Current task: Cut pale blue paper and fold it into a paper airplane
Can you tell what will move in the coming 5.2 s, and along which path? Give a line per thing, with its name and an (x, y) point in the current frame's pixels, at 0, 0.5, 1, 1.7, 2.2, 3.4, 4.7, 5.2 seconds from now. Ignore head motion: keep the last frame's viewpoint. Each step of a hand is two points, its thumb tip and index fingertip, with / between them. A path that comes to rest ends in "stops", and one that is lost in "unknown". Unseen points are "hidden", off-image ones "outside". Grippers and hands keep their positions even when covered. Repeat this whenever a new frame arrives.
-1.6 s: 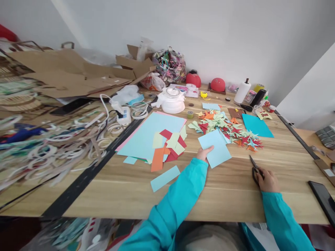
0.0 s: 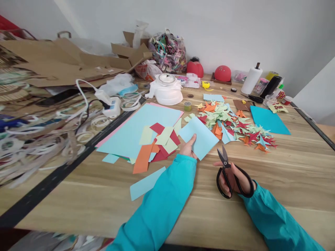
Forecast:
pale blue paper sheet: (199, 137) (200, 137) (206, 142) (204, 140) (204, 141) (204, 141) (206, 142) (207, 142)
left hand: (195, 134)/(194, 132) (197, 134)/(196, 133) (203, 138)/(203, 135) (205, 139)/(201, 137) (205, 138)/(201, 136) (208, 140)/(204, 138) (211, 142)/(204, 137) (208, 140)/(203, 135)
right hand: (230, 164)/(214, 162) (232, 162)/(215, 162) (238, 157)/(218, 154) (236, 162)/(215, 159) (237, 162)/(218, 155) (236, 165)/(221, 153) (245, 161)/(218, 154) (250, 157)/(220, 151)

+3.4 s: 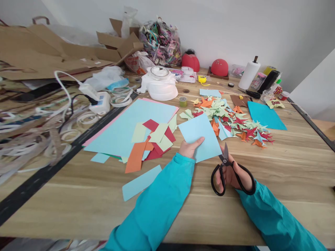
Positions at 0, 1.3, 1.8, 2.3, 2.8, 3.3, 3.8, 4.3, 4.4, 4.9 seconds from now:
black-handled scissors: (229, 169) (230, 168) (231, 167) (231, 168) (233, 169) (233, 166) (235, 169) (234, 166) (234, 165) (235, 168)
pale blue paper sheet: (200, 137) (203, 138) (203, 139) (202, 139) (204, 142) (204, 141) (206, 142) (207, 143) (206, 142) (208, 145)
left hand: (204, 137)/(200, 135) (207, 139)/(200, 134) (205, 137)/(199, 132) (204, 137)/(200, 132) (208, 140)/(204, 137) (207, 138)/(202, 134) (211, 141)/(206, 138) (211, 141)/(206, 137) (210, 140)/(205, 137) (213, 144)/(208, 139)
right hand: (233, 162)/(217, 150) (242, 158)/(214, 151) (247, 153)/(217, 148) (248, 151)/(217, 148) (243, 152)/(218, 148) (249, 150)/(216, 150) (245, 151)/(218, 149) (249, 150)/(219, 148) stops

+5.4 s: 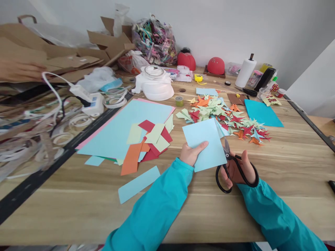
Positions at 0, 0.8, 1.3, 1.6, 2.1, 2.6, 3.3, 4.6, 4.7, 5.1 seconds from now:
black-handled scissors: (232, 163) (233, 163) (235, 164) (234, 162) (234, 166) (238, 158) (241, 153) (233, 159) (231, 164) (226, 172)
pale blue paper sheet: (205, 144) (205, 143) (207, 145) (205, 143) (205, 144) (209, 146) (215, 150) (197, 139) (192, 138) (191, 138)
right hand: (244, 148)/(215, 148) (247, 148)/(217, 146) (247, 148)/(219, 146) (247, 146)/(220, 148) (246, 149)/(214, 156) (240, 152)/(223, 143) (226, 156)/(228, 141) (235, 154)/(221, 148) (235, 155)/(216, 154) (230, 164)/(212, 164)

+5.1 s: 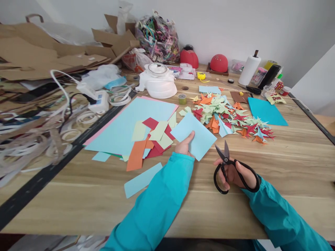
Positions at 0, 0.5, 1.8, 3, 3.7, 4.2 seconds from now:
pale blue paper sheet: (194, 136) (195, 136) (203, 136) (203, 136) (201, 135) (200, 136)
left hand: (194, 131)/(192, 130) (195, 131)/(192, 131) (204, 138)/(202, 132) (206, 136)/(203, 132) (206, 136)/(202, 130) (206, 137)/(199, 131)
right hand: (234, 162)/(216, 161) (235, 162)/(215, 162) (235, 158)/(221, 144) stops

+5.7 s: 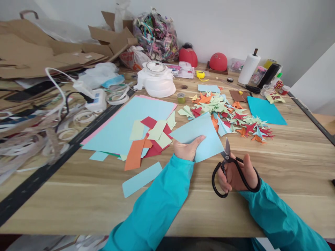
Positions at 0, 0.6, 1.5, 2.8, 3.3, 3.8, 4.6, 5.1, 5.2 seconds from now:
pale blue paper sheet: (199, 137) (197, 136) (202, 139) (203, 140) (207, 143) (207, 146) (207, 144) (206, 142) (207, 146)
left hand: (205, 136)/(194, 128) (205, 135)/(193, 126) (208, 139)/(203, 134) (210, 141)/(204, 134) (214, 144)/(208, 137) (209, 139)/(206, 137) (211, 139)/(206, 136) (209, 138)/(204, 134) (211, 140)/(206, 135)
right hand: (245, 151)/(216, 150) (245, 149)/(216, 149) (240, 151)/(216, 150) (244, 147)/(217, 147) (241, 148)/(217, 154) (242, 149)/(218, 158) (243, 147)/(217, 153) (245, 147)/(219, 146) (244, 148)/(220, 148)

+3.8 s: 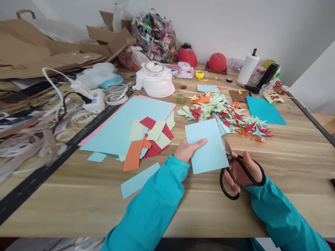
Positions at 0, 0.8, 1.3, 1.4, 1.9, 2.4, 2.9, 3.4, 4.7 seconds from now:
black-handled scissors: (236, 167) (235, 166) (236, 165) (237, 166) (236, 162) (236, 163) (246, 150) (265, 158) (274, 166)
pale blue paper sheet: (207, 146) (206, 144) (205, 142) (206, 146) (208, 145) (209, 147) (205, 142) (207, 140) (229, 142)
left hand: (209, 140)/(206, 137) (210, 139)/(205, 136) (208, 138)/(203, 134) (210, 140)/(206, 136) (211, 140)/(207, 137) (211, 141)/(207, 137) (207, 137)/(203, 135) (209, 144)/(205, 135) (157, 147)/(152, 124)
right hand: (241, 149)/(218, 158) (242, 147)/(216, 153) (244, 147)/(219, 146) (244, 148)/(219, 148) (247, 146)/(221, 143) (249, 145)/(221, 143) (242, 146)/(240, 137) (260, 162)/(265, 153) (239, 143)/(236, 143)

